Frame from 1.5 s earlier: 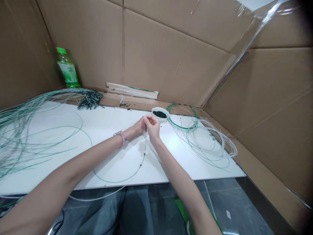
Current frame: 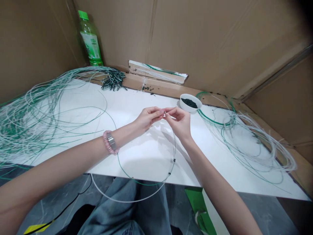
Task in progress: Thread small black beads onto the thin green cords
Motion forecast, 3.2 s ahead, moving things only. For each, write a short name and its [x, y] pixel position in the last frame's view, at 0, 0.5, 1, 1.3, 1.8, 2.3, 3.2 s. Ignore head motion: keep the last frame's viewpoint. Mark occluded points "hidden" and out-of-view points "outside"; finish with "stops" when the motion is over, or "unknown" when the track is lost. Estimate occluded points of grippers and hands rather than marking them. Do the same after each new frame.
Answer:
green and white cord pair with black beads: [164, 182] [163, 181] [163, 177] [163, 175] [163, 177] stops

